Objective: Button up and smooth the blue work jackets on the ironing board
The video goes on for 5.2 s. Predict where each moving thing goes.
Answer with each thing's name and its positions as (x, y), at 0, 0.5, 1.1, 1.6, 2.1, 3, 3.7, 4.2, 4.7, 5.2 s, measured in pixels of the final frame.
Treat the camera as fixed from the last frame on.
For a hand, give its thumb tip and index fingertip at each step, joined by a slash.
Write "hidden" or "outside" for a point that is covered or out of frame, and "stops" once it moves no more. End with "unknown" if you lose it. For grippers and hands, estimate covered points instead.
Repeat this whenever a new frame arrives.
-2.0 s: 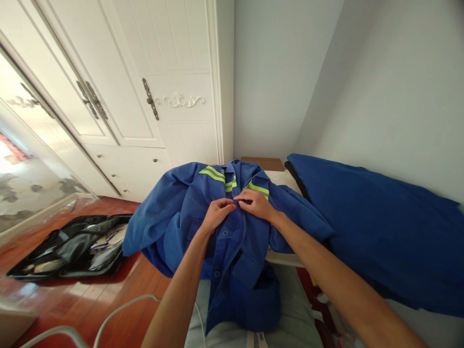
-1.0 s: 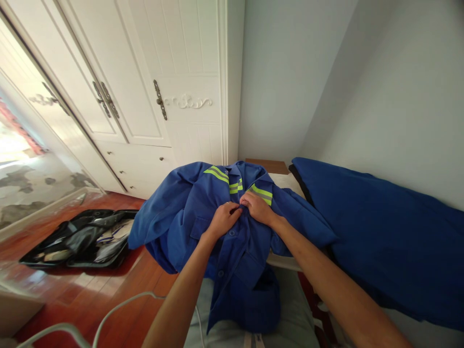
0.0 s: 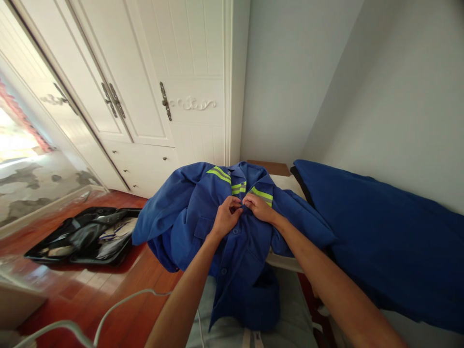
left hand: (242, 210)/(240, 203) (242, 210)/(239, 205) (243, 212)/(239, 206) (243, 213)/(239, 206) (244, 212)/(243, 209) (247, 214)/(248, 208) (247, 215)/(250, 212) (238, 208)/(241, 215) (250, 190)/(245, 192) (245, 185)/(243, 187)
right hand: (244, 202)/(244, 207) (243, 210)/(241, 206) (247, 211)/(242, 210) (246, 209)/(243, 210) (245, 206)/(245, 211) (245, 203)/(247, 204) (249, 203)/(250, 195) (256, 202)/(256, 190) (256, 198)/(256, 189) (257, 188)/(254, 189)

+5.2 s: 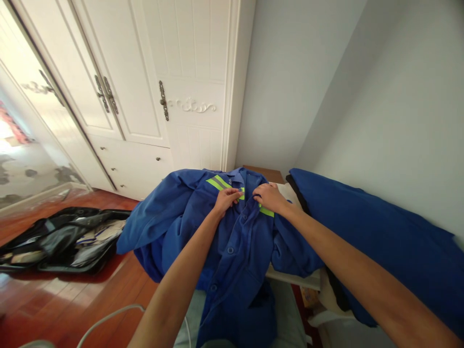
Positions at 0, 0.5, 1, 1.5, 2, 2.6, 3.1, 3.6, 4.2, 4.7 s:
left hand: (243, 192)/(240, 194) (245, 195)/(247, 193) (244, 193)/(247, 195) (248, 199)/(248, 197) (245, 198)/(248, 199) (246, 198)/(246, 198) (241, 197)/(248, 195) (245, 202)/(249, 198) (245, 203)/(249, 203) (245, 203)/(248, 203)

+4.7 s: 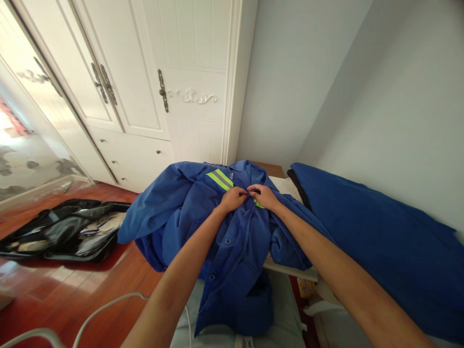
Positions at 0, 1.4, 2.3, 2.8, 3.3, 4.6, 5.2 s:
right hand: (251, 193)/(246, 190) (252, 195)/(248, 196) (254, 195)/(247, 195) (253, 197)/(248, 189) (254, 196)/(247, 191) (252, 195)/(251, 188) (259, 188)/(256, 181)

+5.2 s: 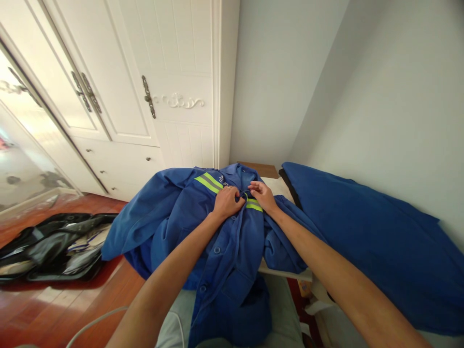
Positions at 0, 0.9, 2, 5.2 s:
blue work jacket with reflective stripes: (221, 242) (222, 236) (218, 241) (226, 223)
left hand: (241, 198)/(239, 199) (243, 200)/(241, 186) (209, 266)/(207, 280) (200, 165)/(200, 159)
right hand: (250, 191)/(248, 184) (261, 166)/(259, 167) (256, 186)/(243, 177) (315, 151)/(316, 146)

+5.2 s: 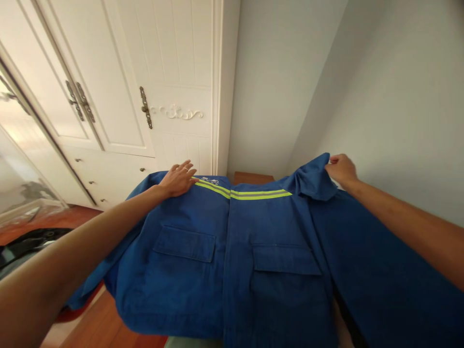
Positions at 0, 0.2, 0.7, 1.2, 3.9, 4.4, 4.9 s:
blue work jacket with reflective stripes: (226, 246) (227, 249) (229, 251) (226, 252) (221, 272) (219, 270) (224, 270)
left hand: (198, 180)/(198, 173) (215, 205)/(217, 197) (237, 219)/(240, 208) (222, 249)/(222, 229) unknown
right hand: (319, 165)/(320, 160) (278, 192)/(274, 182) (237, 224)/(235, 210) (244, 266)/(241, 240) outside/(359, 347) outside outside

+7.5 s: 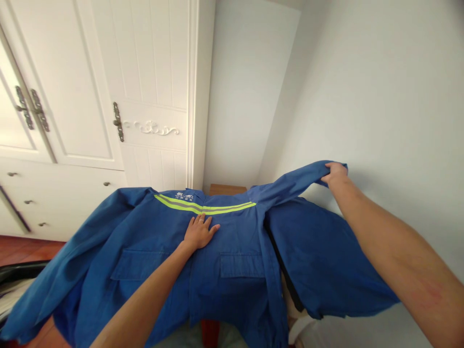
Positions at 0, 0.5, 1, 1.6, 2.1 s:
blue work jacket with reflective stripes: (197, 261) (194, 263) (193, 265) (196, 267) (205, 246)
left hand: (218, 225)/(211, 218) (213, 224)/(212, 219) (229, 227)/(220, 228) (215, 206)/(203, 211) (246, 190)/(241, 195)
right hand: (321, 157)/(315, 157) (240, 229)/(230, 225) (255, 203)/(263, 186) (268, 206)/(259, 199) (256, 208)/(252, 196)

